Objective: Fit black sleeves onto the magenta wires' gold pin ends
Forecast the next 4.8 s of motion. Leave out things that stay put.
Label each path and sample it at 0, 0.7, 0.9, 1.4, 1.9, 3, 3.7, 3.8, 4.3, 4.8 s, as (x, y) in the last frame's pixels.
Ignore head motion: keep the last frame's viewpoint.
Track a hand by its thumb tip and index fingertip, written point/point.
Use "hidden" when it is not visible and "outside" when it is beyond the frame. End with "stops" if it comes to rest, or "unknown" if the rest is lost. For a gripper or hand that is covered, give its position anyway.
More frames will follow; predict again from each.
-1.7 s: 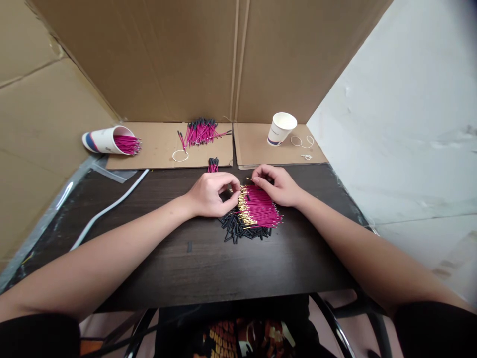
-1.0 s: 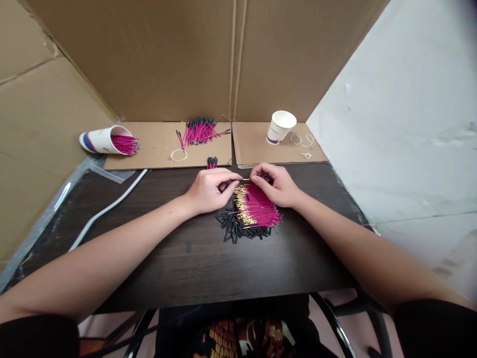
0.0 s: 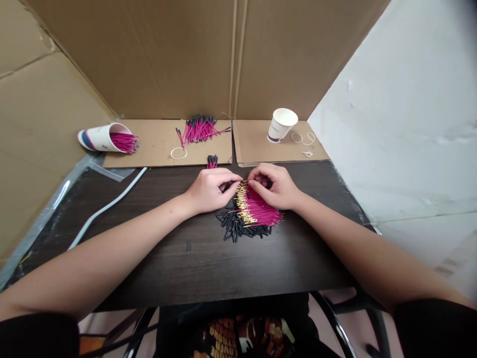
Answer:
magenta wire with gold pin: (247, 180) (246, 182) (246, 182) (252, 169) (252, 175) (215, 167) hidden hidden hidden hidden
black sleeve: (242, 179) (244, 181) (244, 181) (246, 165) (258, 165) (215, 157) hidden hidden hidden hidden
left hand: (239, 183)/(244, 183) (241, 184)/(246, 183) (240, 185)/(244, 183) (238, 185)/(240, 177) (246, 190)/(244, 190) (216, 172)/(209, 179) (229, 189)/(225, 190) (230, 195)/(226, 196) (230, 207)/(230, 207) (228, 208)/(230, 208)
right hand: (251, 183)/(251, 185) (250, 184)/(249, 186) (250, 184)/(248, 187) (253, 171)/(254, 174) (250, 175)/(250, 179) (254, 175)/(252, 173) (254, 186)/(258, 185) (253, 188)/(255, 186) stops

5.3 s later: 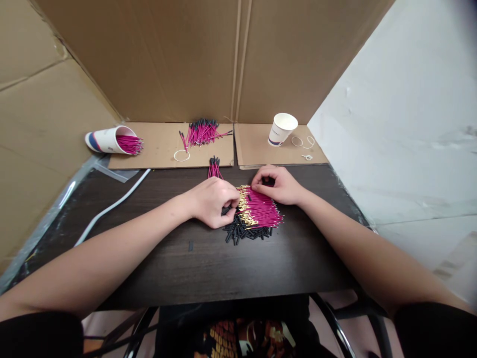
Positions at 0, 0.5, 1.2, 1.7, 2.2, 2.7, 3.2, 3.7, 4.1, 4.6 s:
magenta wire with gold pin: hidden hidden hidden (254, 173) (251, 178) (251, 179) (249, 181) (248, 183) (251, 176) (254, 178)
black sleeve: hidden hidden hidden hidden (244, 177) (244, 178) (244, 179) (246, 182) (246, 175) (257, 169)
left hand: (230, 211)/(231, 210) (233, 213)/(234, 215) (235, 213)/(235, 216) (241, 195)/(239, 196) (242, 181)/(243, 178) (241, 182)/(244, 180) (242, 183)/(245, 182) (244, 185)/(246, 185) (244, 185)/(243, 177) (248, 188)/(246, 190)
right hand: (253, 187)/(255, 189) (253, 187)/(255, 190) (253, 187)/(255, 190) (255, 176)/(257, 178) (253, 178)/(255, 180) (254, 179)/(254, 182) (253, 181)/(253, 184) (251, 184)/(251, 186) (252, 176)/(253, 178) (254, 174)/(257, 173)

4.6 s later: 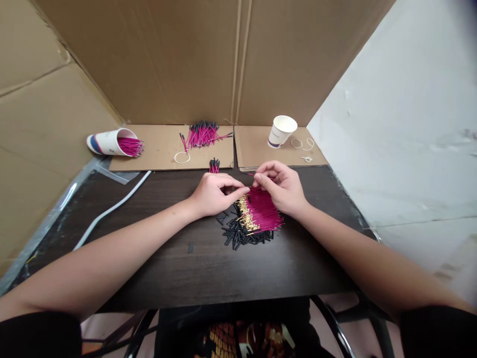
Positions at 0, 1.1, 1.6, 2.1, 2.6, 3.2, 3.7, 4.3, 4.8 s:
magenta wire with gold pin: (254, 180) (256, 174) (251, 177) (239, 175) (218, 173) hidden hidden hidden hidden
black sleeve: (256, 171) (259, 160) (254, 167) (240, 161) (218, 164) hidden hidden hidden hidden
left hand: (248, 190)/(246, 191) (250, 193)/(247, 195) (250, 197)/(246, 197) (238, 187)/(234, 192) (220, 180)/(214, 183) (228, 174)/(204, 181) (220, 174)/(205, 179) (218, 173)/(204, 178) (228, 205)/(225, 204)
right hand: (253, 176)/(257, 175) (253, 181)/(265, 173) (249, 187)/(267, 182) (247, 187)/(266, 182) (252, 180)/(260, 182) (250, 183)/(258, 184) (250, 183)/(258, 185) (250, 185)/(257, 185) (254, 192)/(257, 190)

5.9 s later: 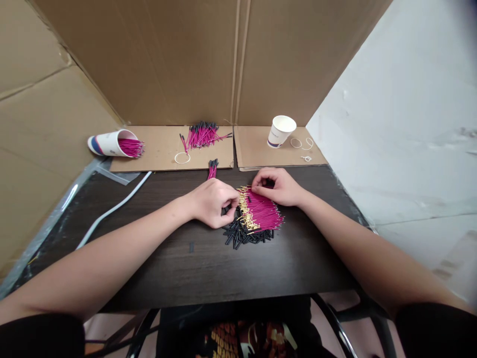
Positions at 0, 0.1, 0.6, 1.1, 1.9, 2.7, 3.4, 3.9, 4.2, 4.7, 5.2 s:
magenta wire with gold pin: hidden hidden hidden hidden (251, 176) (250, 182) stops
left hand: (229, 211)/(231, 211) (229, 209)/(231, 209) (236, 198)/(237, 198) (238, 196)/(242, 197) (239, 183)/(240, 182) (240, 183)/(242, 183) (241, 185)/(243, 185) (242, 186)/(243, 186) (240, 186)/(244, 186) (242, 186)/(244, 186) (243, 188)/(241, 175)
right hand: (253, 189)/(255, 192) (253, 189)/(255, 191) (253, 189)/(255, 192) (253, 189)/(255, 192) (253, 179)/(255, 181) (252, 183)/(255, 186) (252, 185)/(253, 188) (250, 187)/(252, 188) (251, 186)/(251, 189) (250, 187)/(250, 189) (252, 184)/(251, 185)

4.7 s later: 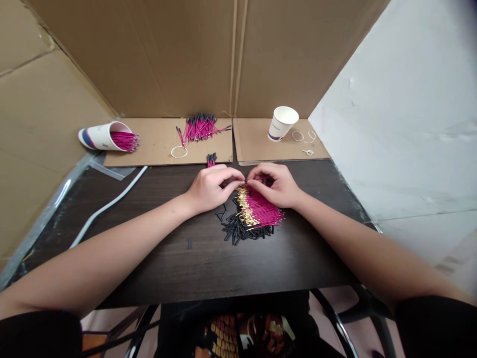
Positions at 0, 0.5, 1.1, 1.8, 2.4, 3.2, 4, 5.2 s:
magenta wire with gold pin: (247, 181) (249, 179) (256, 168) (219, 165) hidden hidden hidden hidden
black sleeve: (244, 181) (243, 179) (260, 157) (221, 156) hidden hidden hidden hidden
left hand: (241, 182)/(243, 181) (242, 183)/(240, 169) (245, 183)/(243, 183) (220, 173)/(213, 180) (217, 172)/(211, 179) (232, 199)/(234, 197) (237, 188)/(236, 189) (236, 177)/(238, 176)
right hand: (249, 182)/(249, 184) (252, 179)/(251, 180) (253, 170)/(254, 171) (253, 172)/(254, 170) (252, 176)/(252, 174) (254, 183)/(254, 184) (257, 182)/(257, 185) (253, 181)/(252, 184)

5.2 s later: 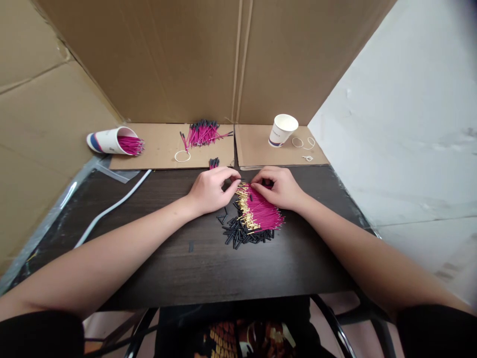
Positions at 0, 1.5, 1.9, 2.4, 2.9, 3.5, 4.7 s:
right hand: (254, 185)/(253, 188) (258, 175)/(258, 174) (257, 176)/(257, 175) (257, 179)/(257, 177) (256, 179)/(256, 179) (256, 180)/(255, 179) (253, 184)/(253, 179)

